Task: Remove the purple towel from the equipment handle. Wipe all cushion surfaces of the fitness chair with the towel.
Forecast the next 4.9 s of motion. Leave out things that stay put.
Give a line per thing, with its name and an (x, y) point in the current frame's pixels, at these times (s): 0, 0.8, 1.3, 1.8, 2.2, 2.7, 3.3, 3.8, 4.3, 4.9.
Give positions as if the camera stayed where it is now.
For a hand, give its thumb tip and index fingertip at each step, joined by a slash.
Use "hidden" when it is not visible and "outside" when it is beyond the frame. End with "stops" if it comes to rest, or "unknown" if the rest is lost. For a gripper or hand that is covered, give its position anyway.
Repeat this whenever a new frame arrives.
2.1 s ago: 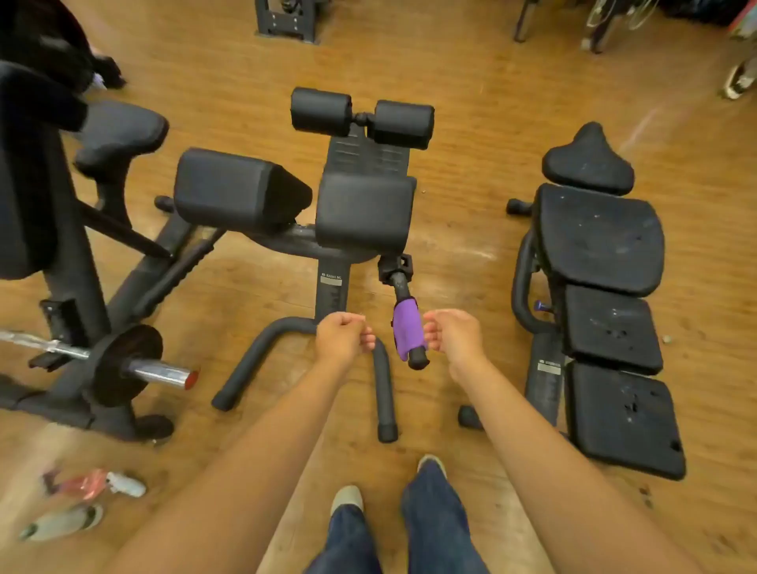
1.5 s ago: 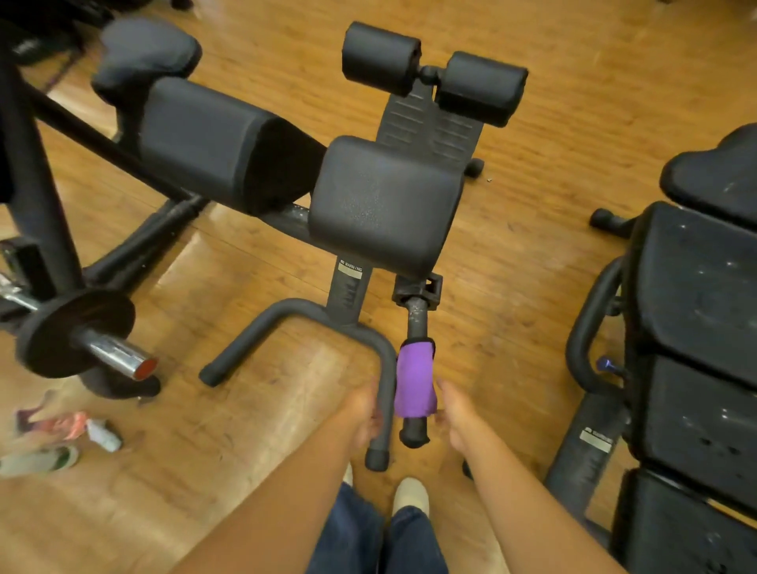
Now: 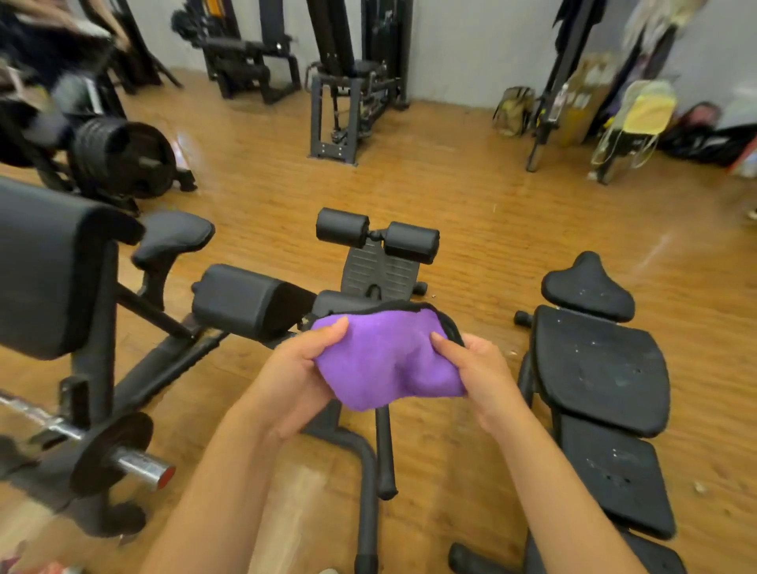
purple towel with black trim: (386, 356) (392, 337) (430, 417) outside outside outside outside (701, 550) outside (593, 568)
left hand: (346, 325)/(381, 325) (377, 316)/(399, 300) (402, 375)/(432, 387) outside outside outside outside outside outside outside
right hand: (430, 336)/(423, 342) (395, 301)/(388, 305) (444, 355)/(427, 347) outside outside outside outside (691, 547)/(701, 550) outside outside

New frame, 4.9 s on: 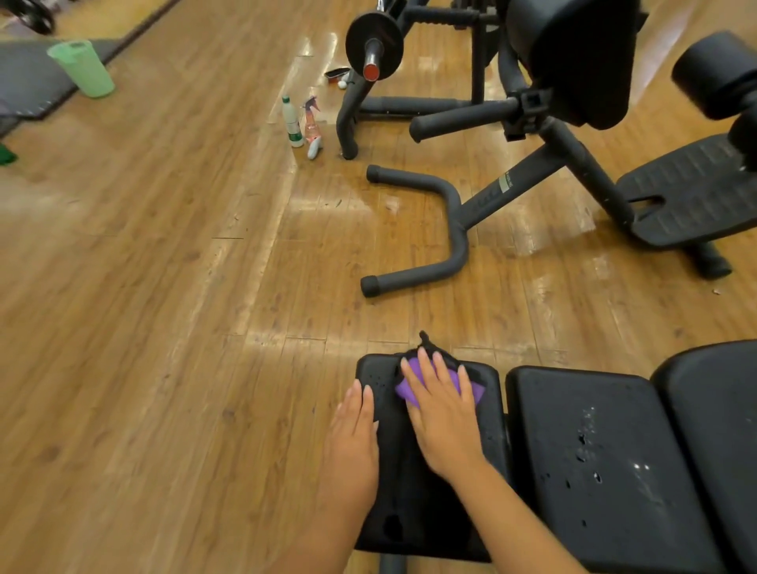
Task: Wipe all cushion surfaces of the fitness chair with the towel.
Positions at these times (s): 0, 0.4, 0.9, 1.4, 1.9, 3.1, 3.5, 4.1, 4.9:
purple towel with black trim: (438, 381) (440, 509) (471, 409) (474, 370) (435, 506) hidden (575, 448) (547, 394) (566, 407)
left hand: (373, 422)/(366, 390) (374, 421)/(366, 391) (375, 415)/(372, 392) (376, 423)/(372, 387) (376, 423)/(372, 388) (489, 455)/(478, 429) (505, 442)/(486, 419) (502, 450)/(487, 417) (501, 459)/(484, 426)
right hand: (414, 400)/(411, 367) (419, 550)/(399, 503) (450, 436)/(445, 392) (459, 382)/(459, 346) (421, 546)/(402, 493) unknown

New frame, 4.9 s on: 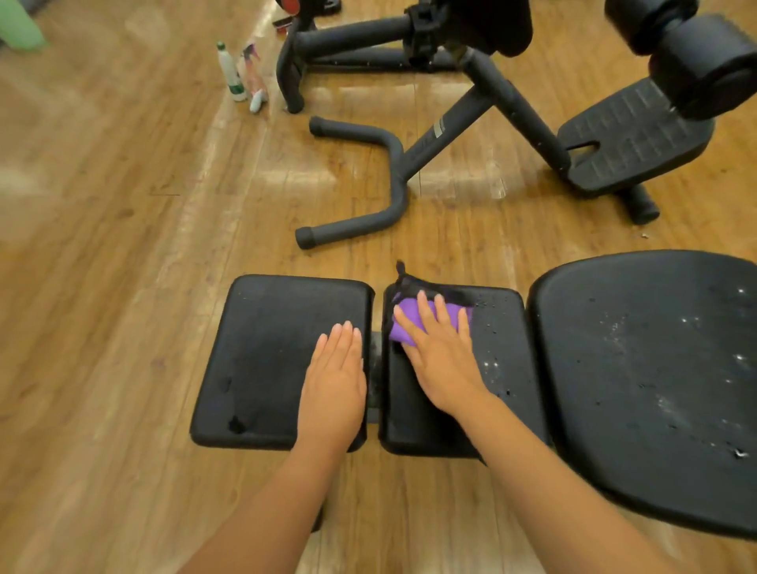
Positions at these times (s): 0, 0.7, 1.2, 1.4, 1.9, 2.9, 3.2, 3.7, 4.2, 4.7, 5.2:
purple towel with black trim: (426, 315) (472, 338) (509, 306) (496, 297) (513, 410) (591, 395) (615, 420) (595, 335) (607, 423) (584, 317) (599, 383)
left hand: (355, 362)/(350, 337) (355, 362)/(349, 338) (353, 362)/(347, 339) (355, 361)/(348, 336) (354, 362)/(345, 339) (522, 376)/(508, 357) (534, 383)/(515, 361) (539, 365)/(514, 337) (541, 361)/(505, 358) (547, 360)/(509, 356) (523, 353)/(512, 332)
right hand: (408, 337)/(401, 308) (462, 363)/(451, 329) (501, 322)/(499, 289) (475, 306)/(475, 275) (502, 453)/(487, 399) (583, 401)/(603, 366) (613, 453)/(598, 404) (578, 355)/(568, 329) (598, 464)/(579, 417) (574, 340)/(556, 318) (590, 415)/(569, 380)

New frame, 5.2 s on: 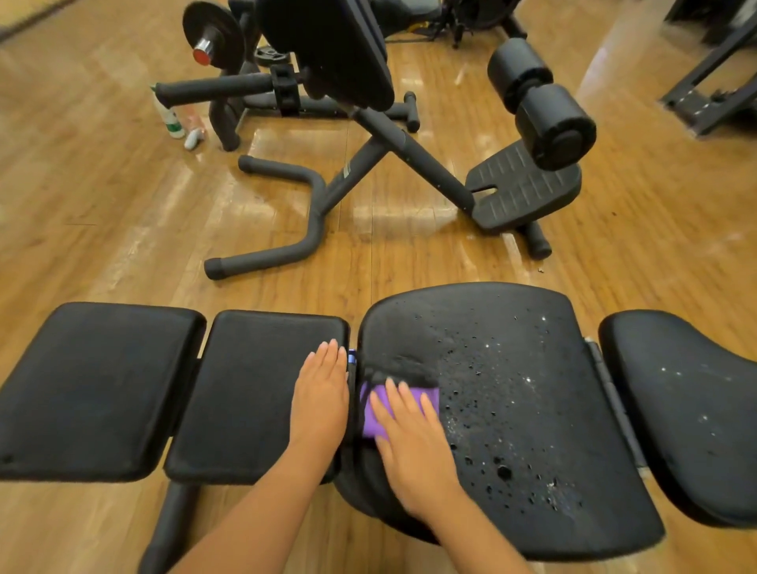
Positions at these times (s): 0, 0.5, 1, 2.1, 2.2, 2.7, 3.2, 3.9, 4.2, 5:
purple towel with black trim: (399, 405) (403, 471) (428, 333) (462, 430) (463, 422) (497, 337) (512, 395) (537, 477) (520, 350) (580, 449)
left hand: (336, 376)/(334, 356) (337, 377)/(334, 362) (338, 379)/(335, 362) (346, 361)/(334, 365) (345, 362)/(333, 366) (346, 366)/(333, 362) (432, 372)/(423, 356) (439, 373)/(433, 344) (438, 370)/(432, 342) (435, 368)/(430, 341)
right hand: (380, 436)/(377, 403) (397, 527)/(381, 468) (409, 354)/(404, 329) (440, 447)/(424, 411) (452, 437)/(435, 402) (485, 358)/(478, 327) (498, 407)/(487, 378) (517, 508)/(514, 452) (506, 367)/(498, 336) (566, 476)/(559, 429)

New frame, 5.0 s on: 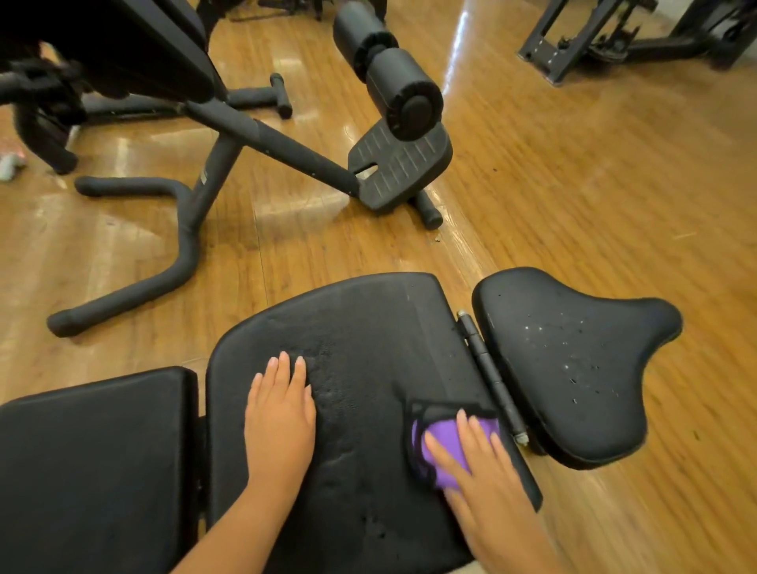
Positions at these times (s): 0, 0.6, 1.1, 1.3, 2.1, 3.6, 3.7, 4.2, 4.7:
purple towel with black trim: (453, 444) (431, 335) (453, 393) (408, 284) (390, 529) (544, 370) (529, 327) (539, 397) (513, 272)
left hand: (301, 395)/(291, 366) (300, 397)/(294, 366) (299, 398)/(291, 366) (299, 394)/(291, 364) (299, 396)/(292, 365) (478, 382)/(456, 374) (475, 373)/(455, 360) (471, 366)/(453, 359) (478, 353)/(451, 359)
right hand: (444, 477)/(430, 428) (420, 359)/(411, 327) (443, 417)/(432, 380) (394, 300)/(390, 271) outside/(360, 541) (530, 396)/(518, 366) (522, 342)/(507, 324) (543, 452)/(519, 403) (511, 276)/(501, 257)

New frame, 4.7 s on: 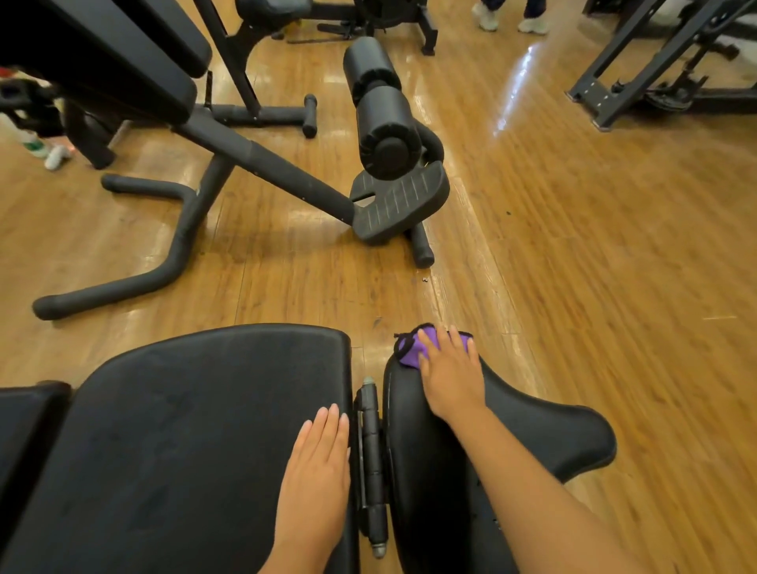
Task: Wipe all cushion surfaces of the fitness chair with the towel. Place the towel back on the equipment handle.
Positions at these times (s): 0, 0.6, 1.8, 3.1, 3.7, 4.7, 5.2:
purple towel with black trim: (429, 346) (473, 507) (505, 391) (554, 387) (601, 424) hidden hidden
left hand: (343, 438)/(334, 432) (347, 438)/(334, 427) (427, 419)/(412, 397) (427, 429)/(412, 396) (516, 380)/(499, 373) unknown
right hand: (423, 350)/(423, 325) (464, 533)/(464, 473) (506, 401)/(507, 376) (563, 386)/(562, 384) (650, 398)/(612, 396) unknown

